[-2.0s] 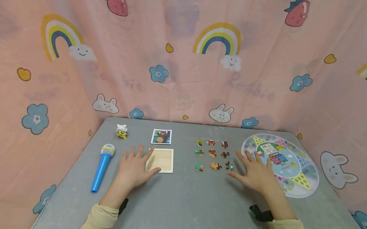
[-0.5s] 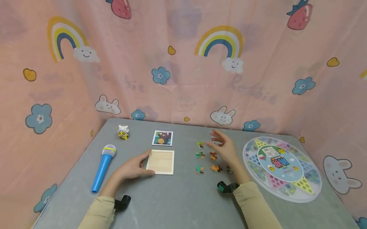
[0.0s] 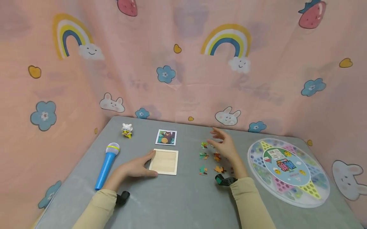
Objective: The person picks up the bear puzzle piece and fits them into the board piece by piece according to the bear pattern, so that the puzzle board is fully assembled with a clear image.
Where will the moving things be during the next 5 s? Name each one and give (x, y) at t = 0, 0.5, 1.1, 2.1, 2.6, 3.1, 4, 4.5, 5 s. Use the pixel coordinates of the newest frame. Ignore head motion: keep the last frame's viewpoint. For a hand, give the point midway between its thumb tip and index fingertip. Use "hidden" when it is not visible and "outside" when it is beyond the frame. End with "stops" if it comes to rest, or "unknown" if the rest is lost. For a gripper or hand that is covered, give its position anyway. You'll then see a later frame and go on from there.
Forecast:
yellow-green corner puzzle piece: (204, 145) (204, 145) (204, 145) (204, 145) (205, 144) (205, 139) (197, 138) (188, 140) (175, 146)
right hand: (214, 133) (212, 136) (211, 142) (211, 145) (212, 143) (212, 139) (203, 139) (195, 141) (182, 146)

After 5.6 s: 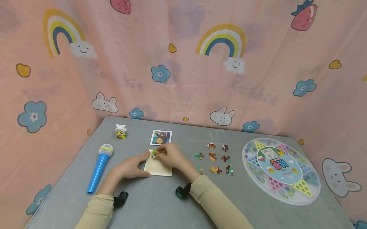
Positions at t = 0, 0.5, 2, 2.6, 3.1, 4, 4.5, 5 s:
right hand: (162, 153) (160, 154) (166, 151) (203, 138) (217, 141) (217, 145) stops

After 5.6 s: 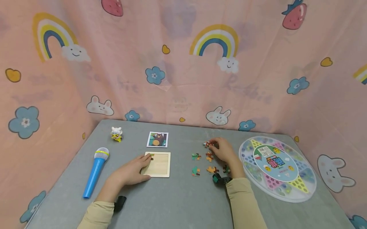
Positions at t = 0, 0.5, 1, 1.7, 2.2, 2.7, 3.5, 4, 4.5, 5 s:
brown bear face puzzle piece: (208, 144) (208, 140) (203, 140) (179, 148) (158, 154) stops
right hand: (214, 143) (214, 140) (208, 140) (185, 149) (164, 155) (164, 156) (164, 156) (164, 155) (170, 151) (199, 145)

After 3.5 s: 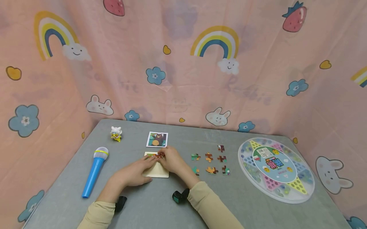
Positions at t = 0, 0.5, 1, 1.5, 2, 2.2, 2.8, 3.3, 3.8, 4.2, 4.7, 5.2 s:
dark brown corner puzzle piece: (221, 148) (221, 148) (221, 148) (221, 148) (221, 148) (221, 148) (221, 147) (221, 147) (221, 148) (222, 147) (222, 144) (222, 139)
right hand: (163, 156) (164, 155) (170, 151) (199, 145) (227, 140) (229, 142) (228, 146) (227, 146) (228, 147) (229, 146) (229, 143) (228, 139)

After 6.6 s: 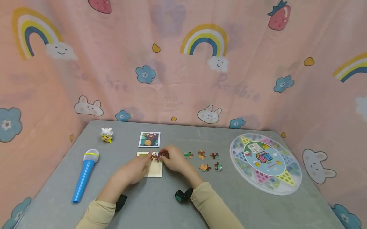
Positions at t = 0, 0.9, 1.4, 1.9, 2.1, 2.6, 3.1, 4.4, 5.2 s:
left hand: (156, 159) (161, 164) (160, 164) (160, 164) (156, 166) (148, 166) stops
right hand: (165, 155) (164, 157) (164, 157) (164, 157) (163, 156) (164, 156) (183, 144) (194, 154) (194, 152)

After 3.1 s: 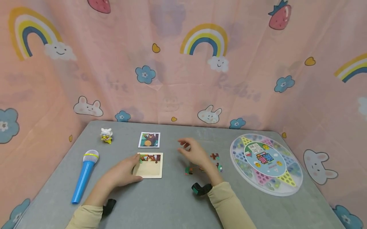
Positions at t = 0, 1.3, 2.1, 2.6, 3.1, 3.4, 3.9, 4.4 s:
green and brown edge puzzle piece: hidden (188, 155) (189, 154) (190, 145) (187, 145) (186, 145) (165, 153) (145, 158)
right hand: (183, 145) (194, 155) (194, 152) (195, 146) (193, 145) (192, 146) (171, 152) (153, 158)

